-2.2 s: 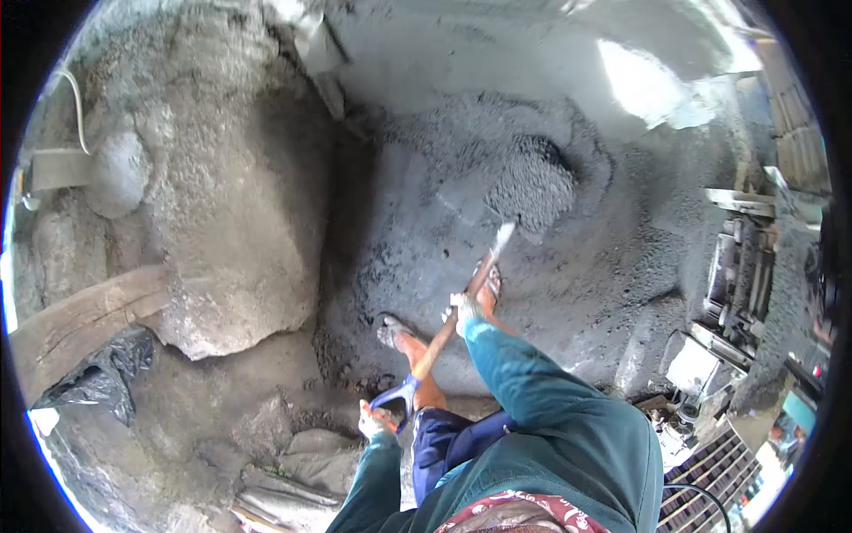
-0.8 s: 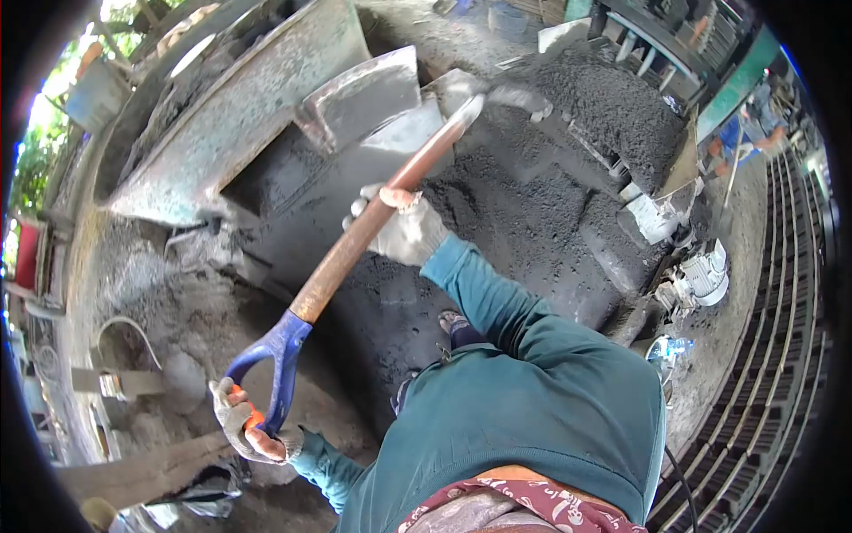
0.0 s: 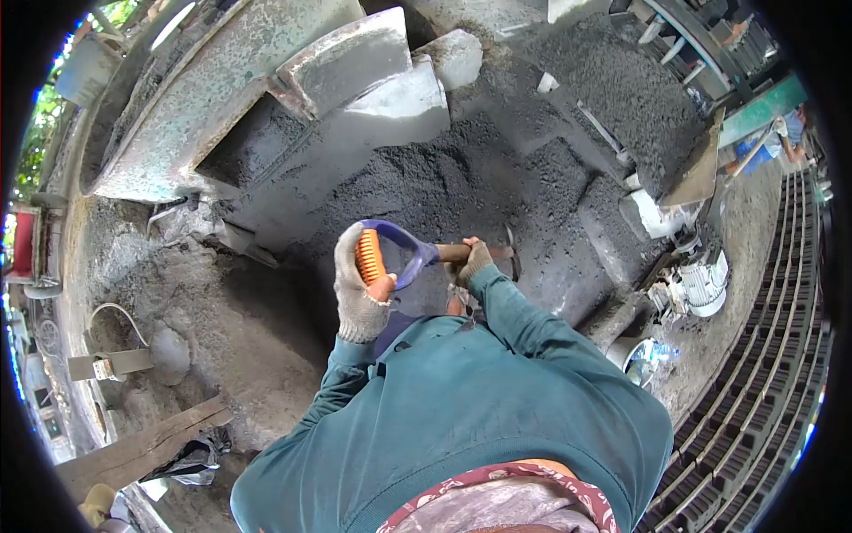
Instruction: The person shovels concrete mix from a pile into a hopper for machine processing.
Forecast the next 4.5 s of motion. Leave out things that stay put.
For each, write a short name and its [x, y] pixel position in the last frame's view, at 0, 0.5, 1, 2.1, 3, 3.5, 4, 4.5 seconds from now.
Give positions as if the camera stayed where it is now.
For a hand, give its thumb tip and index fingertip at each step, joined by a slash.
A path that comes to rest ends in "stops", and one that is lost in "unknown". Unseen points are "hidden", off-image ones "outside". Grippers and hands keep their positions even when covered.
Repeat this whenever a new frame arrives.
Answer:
shovel with wooden shaft and blue D-handle: [453, 253] [527, 219] [541, 226] [447, 84] [506, 23] [491, 20] [496, 46] [497, 32]
hinged metal mixer hatch door: [349, 64] [349, 64] [338, 64] [260, 142] stops
left hand: [392, 277]/[360, 229] [401, 66]/[384, 54] [383, 16]/[366, 14] [338, 54]/[356, 61] [469, 14]/[469, 16] outside [455, 23]/[455, 24] [449, 21]/[446, 21]
right hand: [466, 240]/[461, 247] [533, 214]/[519, 216] [546, 203]/[532, 203] [456, 64]/[453, 69] [516, 30]/[515, 31] [500, 31]/[502, 38] [508, 59]/[514, 66] [503, 45]/[511, 45]

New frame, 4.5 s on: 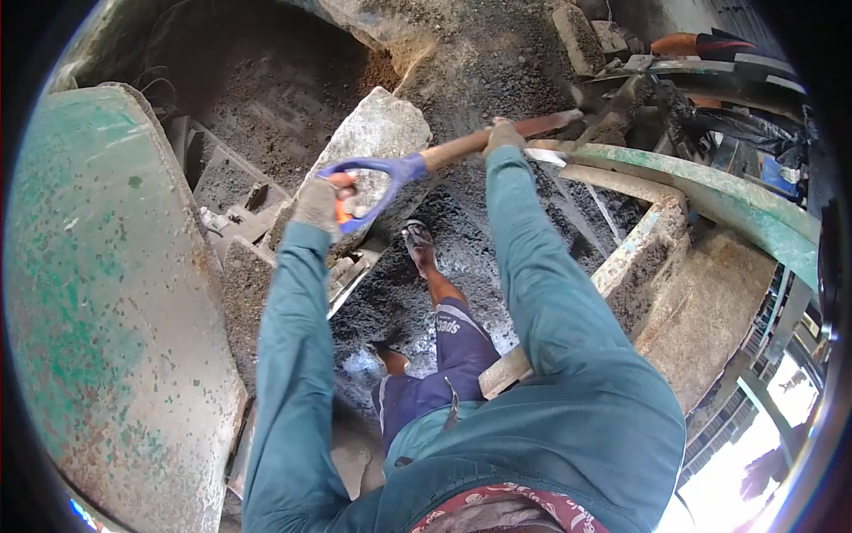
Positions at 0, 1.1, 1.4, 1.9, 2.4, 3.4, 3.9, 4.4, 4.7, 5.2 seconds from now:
shovel with wooden shaft and blue D-handle: [473, 143] [447, 131] [457, 125] [449, 125] [461, 118] [458, 117] [471, 67] [481, 96] [433, 74] [448, 35]
left hand: [353, 175]/[346, 179] [339, 158]/[334, 162] [346, 158]/[342, 163] [337, 172]/[334, 183] [343, 168]/[345, 174] [346, 128]/[341, 134] [353, 25]/[350, 29] [378, 102]/[381, 104] [273, 61]/[263, 64] outside
right hand: [479, 143]/[493, 124] [478, 105]/[482, 110] [490, 98]/[493, 104] [476, 96]/[482, 99] [480, 91]/[484, 99] [468, 102]/[481, 109] [464, 87]/[492, 76] [505, 78]/[504, 92] [426, 60]/[443, 74] [446, 57]/[471, 53]

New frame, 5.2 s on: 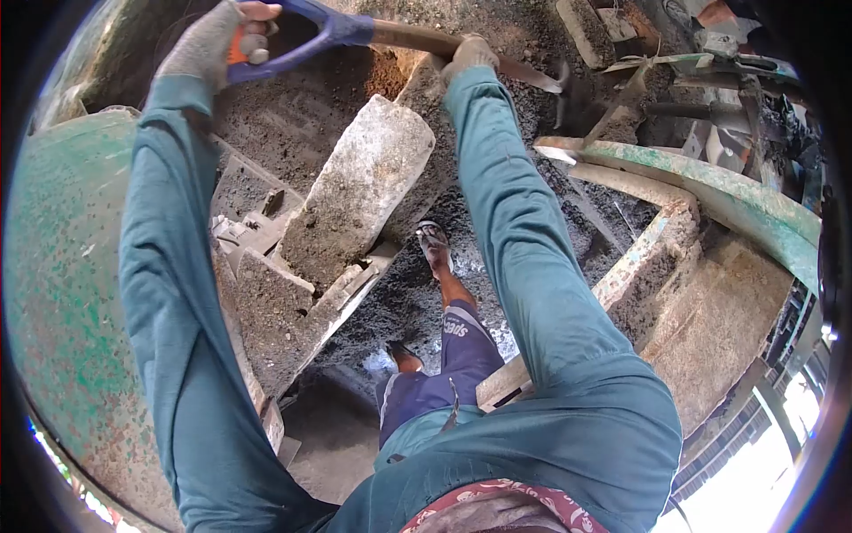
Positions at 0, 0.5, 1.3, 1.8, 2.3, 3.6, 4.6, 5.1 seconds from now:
shovel with wooden shaft and blue D-handle: [429, 41] [447, 64] [450, 87] [442, 126] [476, 242] [456, 357] [502, 419] [487, 504]
left hand: [284, 2]/[273, 4] [320, 50]/[313, 55] [307, 84]/[312, 87] [313, 196]/[317, 201] [414, 334]/[412, 341] [406, 431]/[410, 433] [383, 450]/[386, 450] [492, 485]/[489, 485]
right hand: [437, 61]/[464, 54] [464, 74]/[482, 66] [489, 72]/[481, 84] [465, 96]/[466, 95] [477, 221]/[482, 216] [439, 347]/[453, 333] [505, 440]/[515, 426] [506, 529]/[517, 527]

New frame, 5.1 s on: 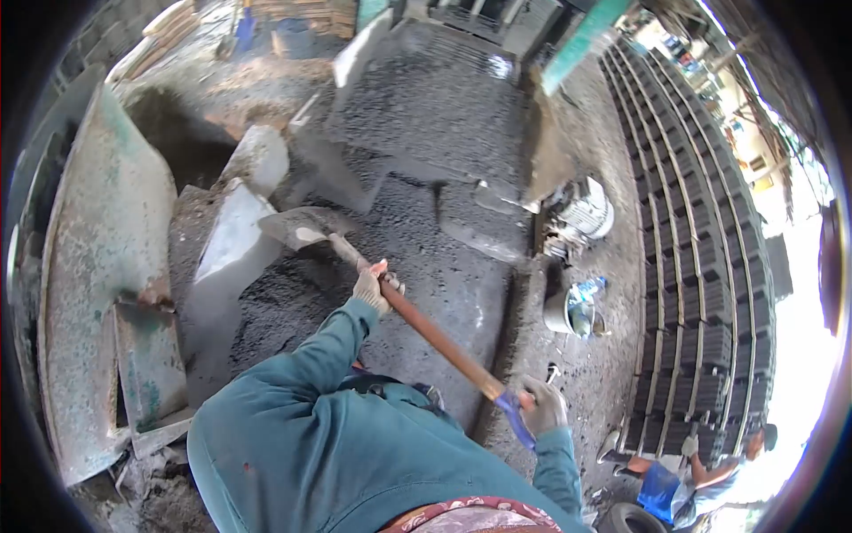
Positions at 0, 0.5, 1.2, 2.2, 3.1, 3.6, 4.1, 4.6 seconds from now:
shovel with wooden shaft and blue D-handle: [406, 309] [494, 331] [485, 170] [506, 229] [595, 273] [511, 89] [516, 240] [416, 293]
left hand: [382, 261]/[382, 270] [521, 315]/[517, 315] [483, 101]/[479, 110] [518, 187]/[515, 188] [543, 203]/[582, 240] [449, 76]/[471, 88] [526, 213]/[524, 216] [424, 278]/[420, 283]
right hand: [520, 400]/[529, 380] [542, 480]/[534, 474] [539, 320]/[544, 304] [519, 386]/[519, 383] unknown

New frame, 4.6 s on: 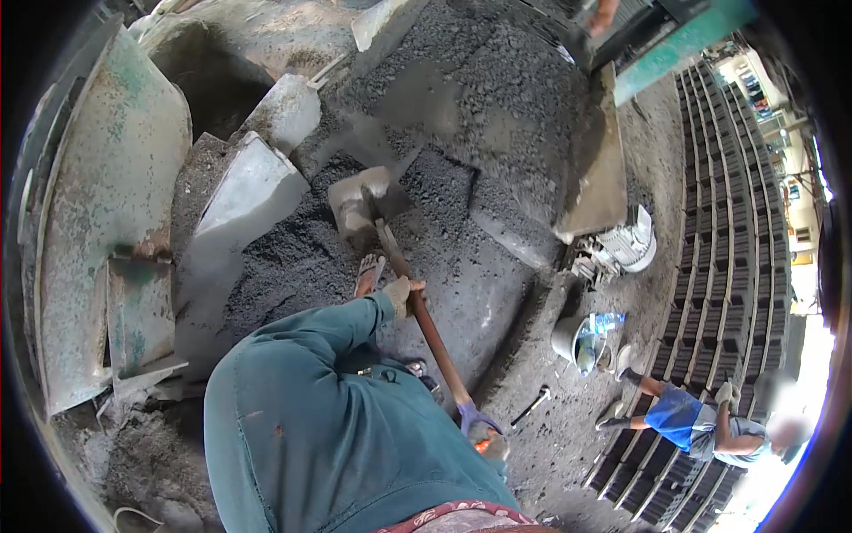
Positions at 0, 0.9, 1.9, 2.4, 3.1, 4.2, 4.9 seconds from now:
shovel with wooden shaft and blue D-handle: [413, 296] [419, 217] [461, 221] [402, 163] [411, 247] [321, 451] [165, 410]
left hand: [424, 283]/[420, 286] [423, 194]/[419, 198] [490, 248]/[487, 252] [404, 155]/[399, 157] [441, 256]/[443, 256] [319, 412]/[329, 415] [180, 383]/[190, 372]
right hand: [488, 430]/[486, 432] [467, 260]/[463, 264] [531, 297]/[526, 305] [436, 196]/[432, 202] [501, 305]/[500, 304] [373, 482]/[371, 464] [170, 439]/[150, 429]

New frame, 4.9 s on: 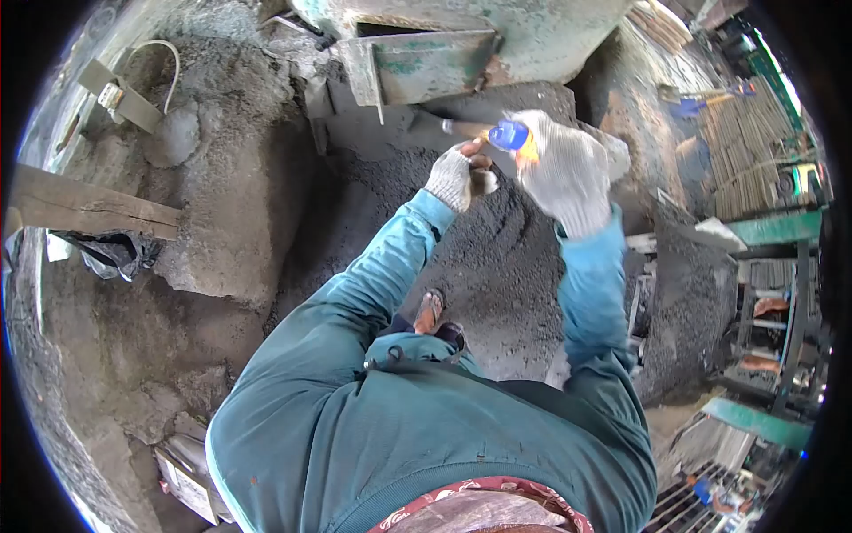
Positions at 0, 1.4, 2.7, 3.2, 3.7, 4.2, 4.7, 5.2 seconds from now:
shovel with wooden shaft and blue D-handle: [469, 131] [429, 218] [339, 308] [367, 260] [466, 278] [335, 320] [380, 272] [489, 298]
left hand: [470, 142]/[481, 153] [449, 234]/[447, 240] [283, 395]/[287, 398] [279, 332]/[291, 345] [322, 288]/[337, 295] [234, 395]/[244, 400] [299, 313]/[308, 328] [338, 306]/[351, 326]
right hand: [507, 155]/[514, 129] [428, 281]/[433, 271] [330, 311]/[332, 313] [360, 262]/[363, 263] [523, 254]/[522, 255] [317, 326]/[319, 326] [380, 264]/[381, 267] [493, 287]/[495, 289]

